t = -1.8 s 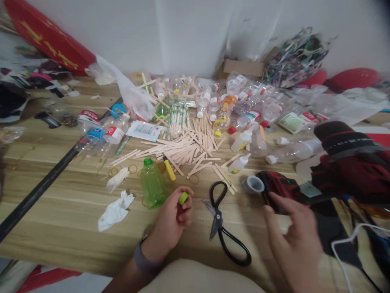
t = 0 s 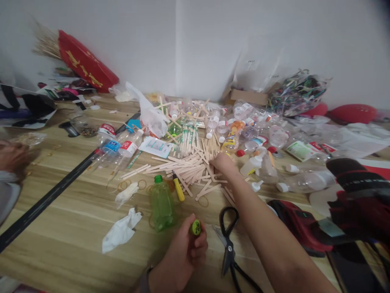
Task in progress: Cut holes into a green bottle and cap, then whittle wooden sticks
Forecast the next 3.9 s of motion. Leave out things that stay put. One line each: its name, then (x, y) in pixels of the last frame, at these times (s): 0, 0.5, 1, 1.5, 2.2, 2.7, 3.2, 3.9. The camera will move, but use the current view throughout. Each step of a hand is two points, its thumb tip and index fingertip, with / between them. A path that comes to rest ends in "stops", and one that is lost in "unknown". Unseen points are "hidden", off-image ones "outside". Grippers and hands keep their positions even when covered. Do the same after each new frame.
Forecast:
green bottle cap: (196, 228) (191, 222) (196, 230) (208, 237) (196, 229) (183, 219) (198, 230) (187, 243)
black scissors: (230, 250) (230, 250) (230, 250) (230, 250) (230, 250) (230, 250) (230, 250) (252, 234)
long thin wooden skewer: hidden (237, 163) (257, 276) outside (252, 264) (272, 240) (242, 207) (242, 207)
left hand: (192, 217)/(201, 229) (188, 211)/(197, 223) (193, 211)/(202, 229) (203, 223)/(212, 235) (191, 216)/(200, 223) (181, 209)/(187, 209) (209, 228)/(205, 230) (203, 237)/(195, 242)
right hand: (210, 160)/(215, 161) (212, 172)/(213, 172) (251, 263)/(236, 272) (242, 269)/(226, 268) (265, 267)/(265, 283) (287, 252)/(283, 253) (249, 259)/(229, 235) (275, 244)/(271, 247)

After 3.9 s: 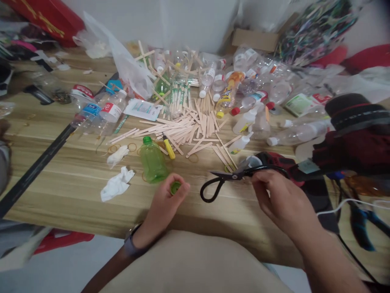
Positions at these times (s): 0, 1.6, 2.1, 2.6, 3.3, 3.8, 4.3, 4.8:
green bottle cap: (175, 188) (192, 190) (191, 192) (190, 196) (191, 198) (193, 196) (192, 193) (191, 194)
black scissors: (235, 177) (218, 205) (217, 208) (224, 213) (223, 211) (222, 210) (221, 206) (227, 209)
left hand: (190, 183)/(183, 188) (194, 196)/(197, 181) (194, 197)/(196, 184) (197, 204)/(196, 186) (196, 204)/(197, 184) (198, 202)/(199, 183) (199, 199)/(199, 182) (186, 193)/(198, 181)
right hand: (255, 182)/(250, 184) (230, 219)/(217, 197) (244, 223)/(218, 198) (238, 226)/(222, 205) unknown

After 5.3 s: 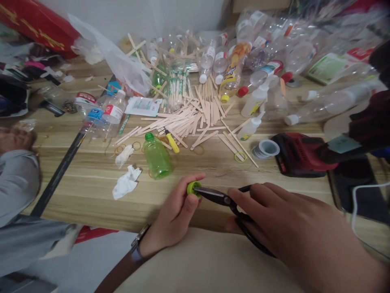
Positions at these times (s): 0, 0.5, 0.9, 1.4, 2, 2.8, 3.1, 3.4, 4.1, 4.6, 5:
green bottle cap: (194, 190) (194, 189) (195, 191) (198, 196) (197, 194) (195, 193) (194, 195) (195, 197) stops
left hand: (195, 193)/(203, 176) (194, 192)/(195, 180) (195, 195)/(195, 184) (192, 196)/(200, 188) (190, 190)/(202, 188) (187, 177)/(198, 198) (188, 177)/(196, 199) (191, 178)/(197, 206) (192, 178)/(195, 212) stops
right hand: (239, 215)/(233, 197) (251, 198)/(233, 193) (243, 204)/(233, 197) (248, 206)/(233, 200) (256, 207)/(239, 204) (247, 202)/(231, 200) (238, 209)/(233, 201) (243, 208)/(232, 204) (246, 199)/(236, 200) (250, 206)/(234, 204) (244, 203)/(233, 201)

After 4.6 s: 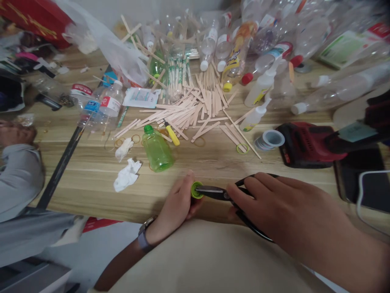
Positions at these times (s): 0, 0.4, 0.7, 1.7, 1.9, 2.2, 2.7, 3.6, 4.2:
left hand: (193, 170)/(196, 203) (196, 171)/(198, 204) (188, 167)/(203, 193) (189, 167)/(199, 196) (190, 166)/(199, 194) (190, 167)/(199, 197) (192, 170)/(199, 201) stops
right hand: (252, 197)/(235, 196) (246, 195)/(234, 193) (240, 198)/(236, 195) (240, 194)/(235, 195) (242, 196)/(233, 196) (240, 192)/(230, 192) (242, 195)/(238, 195) (236, 197)/(240, 194) (249, 190)/(236, 192)

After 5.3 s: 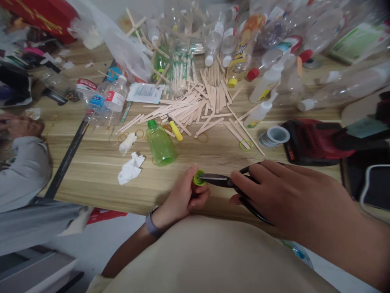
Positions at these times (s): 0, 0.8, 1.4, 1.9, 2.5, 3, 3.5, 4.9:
green bottle cap: (199, 178) (201, 177) (201, 181) (202, 182) (202, 178) (199, 179) (200, 185) (203, 191)
left hand: (195, 163)/(198, 191) (196, 162)/(204, 190) (200, 165)/(199, 194) (202, 167)/(198, 194) (199, 166)/(204, 191) (195, 168)/(203, 185) (198, 170)/(199, 197) (204, 175)/(200, 198)
right hand: (244, 186)/(245, 189) (247, 183)/(238, 188) (259, 182)/(240, 184) (254, 180)/(239, 183) (250, 184)/(240, 185) (250, 188)/(244, 188) (256, 178)/(238, 181) (246, 187)/(246, 193)

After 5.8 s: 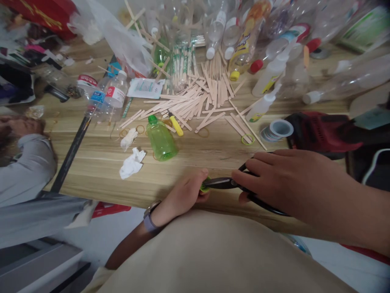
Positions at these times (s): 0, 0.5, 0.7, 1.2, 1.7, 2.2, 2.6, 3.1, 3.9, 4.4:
green bottle cap: (205, 186) (205, 184) (203, 181) (204, 181) (204, 182) (204, 179) stops
black scissors: (234, 182) (235, 185) (235, 188) (235, 185) (234, 187) (236, 187) (234, 187) (236, 187) (231, 190) (235, 190)
left hand: (206, 168)/(201, 194) (205, 166)/(201, 192) (201, 165)/(201, 191) (204, 171)/(203, 190) (202, 167)/(203, 192) (200, 167)/(204, 186) (199, 166)/(204, 185) (196, 166)/(204, 184) (194, 167)/(203, 186) (202, 170)/(205, 175)
right hand: (243, 188)/(242, 183) (234, 194)/(240, 186) (233, 197)/(241, 187) (237, 197)/(242, 185) (235, 199)/(243, 190) (240, 204)/(244, 190) (238, 200)/(242, 192) (233, 206)/(240, 189) (227, 207)/(230, 194) (235, 210)/(242, 193)

